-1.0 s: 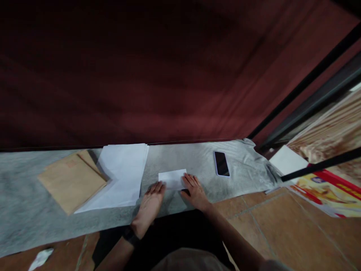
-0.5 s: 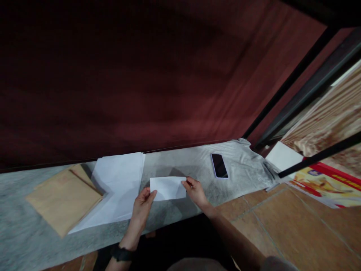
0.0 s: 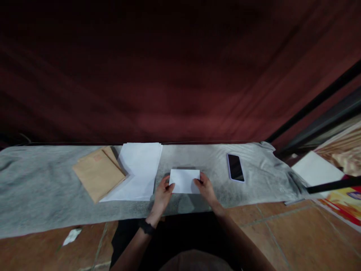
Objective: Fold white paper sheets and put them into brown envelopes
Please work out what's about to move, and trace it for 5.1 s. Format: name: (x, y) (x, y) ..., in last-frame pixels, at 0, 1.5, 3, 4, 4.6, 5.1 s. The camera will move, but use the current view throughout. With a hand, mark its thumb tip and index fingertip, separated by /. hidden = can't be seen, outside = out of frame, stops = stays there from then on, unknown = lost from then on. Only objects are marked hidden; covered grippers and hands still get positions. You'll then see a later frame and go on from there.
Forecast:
left hand: (176, 183)/(172, 177) (178, 187)/(181, 173) (187, 206)/(182, 188) (189, 201)/(185, 183) (188, 202)/(185, 187) (185, 191)/(183, 178)
right hand: (195, 180)/(194, 175) (178, 185)/(179, 174) (187, 190)/(185, 180) (191, 186)/(185, 185) (190, 188)/(188, 177) (190, 187)/(191, 176)

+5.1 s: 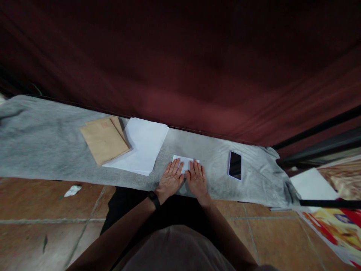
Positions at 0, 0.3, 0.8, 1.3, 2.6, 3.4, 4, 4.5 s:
left hand: (182, 175)/(183, 163) (181, 175)/(181, 162) (180, 175)/(181, 163) (183, 172)/(184, 161) (181, 175)/(182, 164) (183, 183)/(186, 171) (182, 169)/(184, 159) (178, 170)/(178, 159)
right hand: (188, 173)/(190, 163) (194, 171)/(198, 162) (186, 173)/(187, 164) (187, 174)/(191, 163) (187, 178)/(192, 167) (187, 175)/(188, 165) (187, 172)/(185, 164) (185, 172)/(184, 163)

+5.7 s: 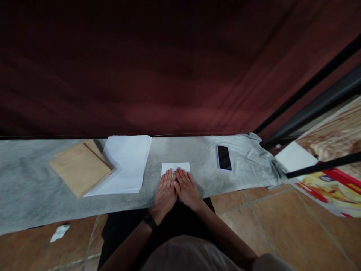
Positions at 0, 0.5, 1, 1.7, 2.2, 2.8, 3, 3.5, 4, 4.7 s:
brown envelope: (80, 169) (80, 169) (80, 169) (80, 169) (80, 169) (80, 169) (80, 169) (81, 171) (50, 181) (138, 176)
left hand: (174, 186)/(176, 172) (176, 186)/(175, 173) (178, 177)/(174, 165) (177, 179)/(174, 166) (177, 178)/(172, 166) (169, 183)/(165, 170) (155, 179)/(150, 167) (83, 187)/(66, 188) (50, 195)/(46, 208) unknown
right hand: (176, 182)/(176, 171) (182, 183)/(184, 171) (183, 183)/(184, 171) (179, 179)/(178, 169) (186, 173)/(185, 163) (189, 171)/(190, 161) (180, 179)/(178, 168) (176, 184)/(173, 174) (176, 182)/(174, 172) (160, 182)/(159, 178)

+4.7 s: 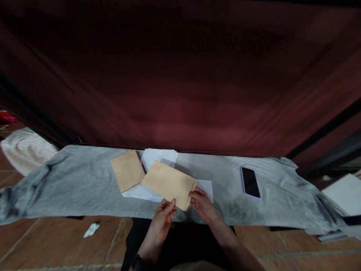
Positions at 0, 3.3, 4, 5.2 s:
brown envelope: (169, 184) (186, 204) (169, 199) (168, 199)

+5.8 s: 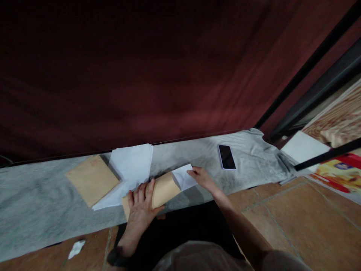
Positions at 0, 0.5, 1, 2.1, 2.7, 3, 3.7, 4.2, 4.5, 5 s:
folded white paper sheet: (180, 178) (184, 175) (186, 172) hidden hidden hidden hidden hidden hidden hidden
brown envelope: (153, 194) (163, 190) (166, 187) (172, 174) (175, 166) (177, 171) stops
left hand: (160, 201)/(152, 181) (168, 198)/(162, 177) (172, 195)/(164, 175) (176, 186)/(174, 188) (173, 177)/(172, 173) unknown
right hand: (188, 172)/(190, 179) (182, 179)/(180, 184) (184, 177)/(182, 167) (191, 173)/(190, 173) (194, 177)/(192, 174) (191, 182)/(186, 176) (187, 186)/(180, 180) (182, 178)/(175, 174) (169, 167)/(165, 162) (176, 166)/(176, 157)

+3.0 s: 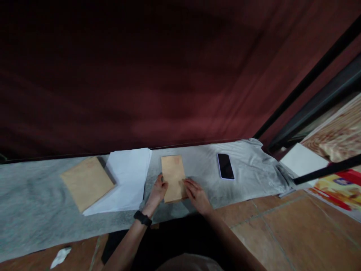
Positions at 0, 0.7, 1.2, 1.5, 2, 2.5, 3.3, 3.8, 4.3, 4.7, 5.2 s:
right hand: (188, 191)/(183, 184) (183, 195)/(177, 188) (179, 186)/(172, 181) (167, 173)/(162, 168) (174, 173)/(174, 163) (181, 194)/(180, 182) (180, 201)/(179, 187) (181, 201)/(179, 188) (181, 203)/(178, 192) (179, 183)/(175, 178) (178, 170)/(178, 160)

